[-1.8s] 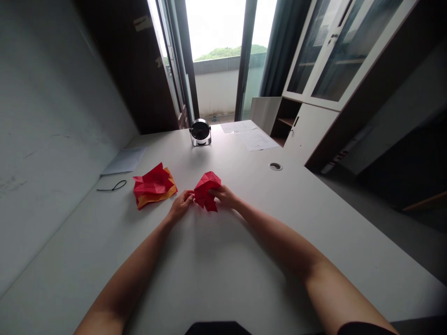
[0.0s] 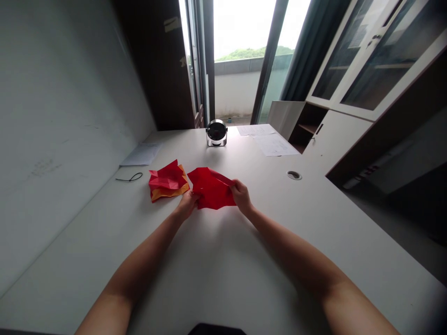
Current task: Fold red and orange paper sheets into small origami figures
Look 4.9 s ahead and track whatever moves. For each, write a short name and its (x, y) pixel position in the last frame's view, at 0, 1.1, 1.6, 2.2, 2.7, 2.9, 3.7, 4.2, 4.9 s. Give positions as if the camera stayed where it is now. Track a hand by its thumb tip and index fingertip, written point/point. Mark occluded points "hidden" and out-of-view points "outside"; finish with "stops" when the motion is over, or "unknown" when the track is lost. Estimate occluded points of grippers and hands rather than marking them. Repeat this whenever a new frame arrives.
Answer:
red paper sheet: (212, 189) (193, 182) (165, 180) stops
right hand: (230, 184)/(229, 187) (238, 179)/(236, 183) (235, 181)/(233, 185) (234, 182)/(232, 186) (229, 185)/(229, 188) (226, 189)/(226, 182) (225, 201)/(225, 186) stops

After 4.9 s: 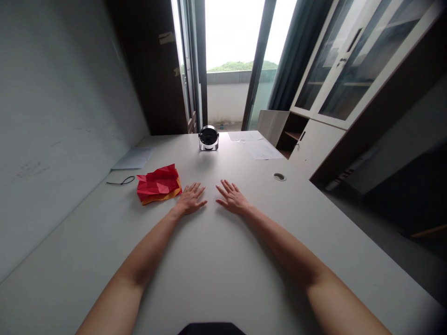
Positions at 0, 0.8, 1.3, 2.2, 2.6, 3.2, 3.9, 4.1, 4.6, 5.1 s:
red paper sheet: (158, 182) (158, 182) (157, 183) (206, 187) (215, 195) stops
left hand: (207, 202)/(205, 187) (206, 200)/(206, 190) (170, 189)/(170, 183) (208, 200)/(208, 189) (208, 198)/(207, 193) (198, 196)/(201, 194) (209, 201)/(211, 191) (211, 205)/(211, 194) (204, 199)/(205, 190) (208, 201)/(212, 196)
right hand: (217, 201)/(217, 187) (216, 203)/(216, 190) (221, 199)/(218, 192) (227, 187)/(223, 183) (218, 203)/(217, 189) (224, 195)/(223, 194) (224, 192)/(221, 184) (218, 202)/(214, 193) (227, 194)/(228, 183) (224, 195)/(219, 185)

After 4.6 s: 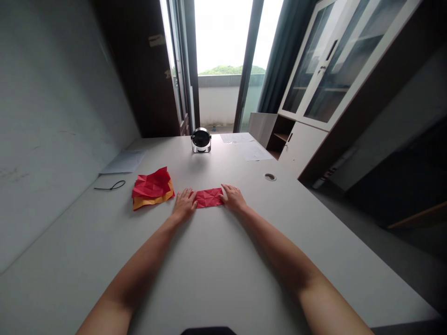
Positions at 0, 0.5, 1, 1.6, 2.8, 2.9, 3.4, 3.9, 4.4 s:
left hand: (197, 201)/(198, 192) (201, 204)/(205, 198) (200, 203)/(202, 197) (203, 207)/(207, 197) (204, 207)/(207, 198) (204, 207)/(208, 199) (200, 204)/(203, 193) (191, 193)/(194, 189) (197, 194)/(199, 188)
right hand: (220, 195)/(221, 185) (217, 197)/(211, 187) (212, 201)/(209, 202) (211, 202)/(209, 193) (220, 194)/(217, 191) (219, 194)/(216, 189) (215, 200)/(215, 194) (215, 195)/(215, 197) (214, 194)/(214, 196)

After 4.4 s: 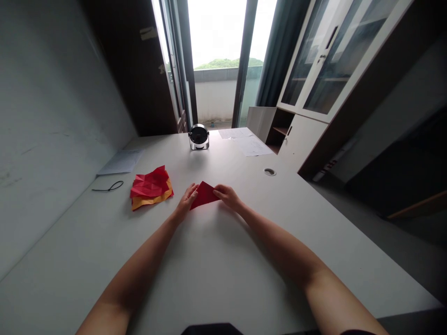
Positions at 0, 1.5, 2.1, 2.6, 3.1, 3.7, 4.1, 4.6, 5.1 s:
red paper sheet: (204, 195) (209, 205) (215, 199) (212, 206) (212, 204) (213, 213) stops
left hand: (196, 192)/(198, 185) (206, 202)/(207, 206) (202, 198)/(201, 205) (202, 196)/(202, 199) (200, 196)/(202, 194) (203, 198)/(205, 201) (201, 196)/(203, 201) (202, 197)/(202, 201) (203, 201)/(205, 200)

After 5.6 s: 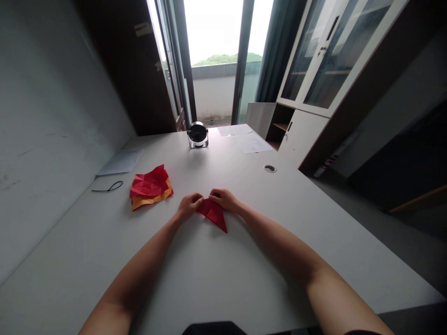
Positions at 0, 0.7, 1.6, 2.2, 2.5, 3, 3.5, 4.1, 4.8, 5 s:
red paper sheet: (214, 212) (213, 213) (220, 222) stops

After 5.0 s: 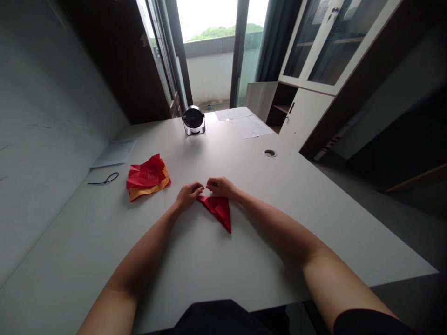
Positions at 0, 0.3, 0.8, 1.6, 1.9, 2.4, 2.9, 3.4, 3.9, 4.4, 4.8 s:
red paper sheet: (219, 209) (219, 209) (219, 209) (219, 200) (212, 190) (204, 185) stops
left hand: (202, 188)/(204, 190) (202, 188)/(204, 190) (202, 188)/(204, 190) (202, 191)/(204, 190) (194, 187)/(197, 187) (196, 187)/(198, 185) (196, 185)/(197, 183) (196, 185)/(195, 178) stops
right hand: (208, 187)/(208, 189) (208, 187)/(208, 189) (208, 187)/(208, 189) (211, 188)/(215, 186) (216, 176)/(217, 178) (212, 185)/(209, 184) (208, 189)/(208, 180) (208, 189)/(208, 182) stops

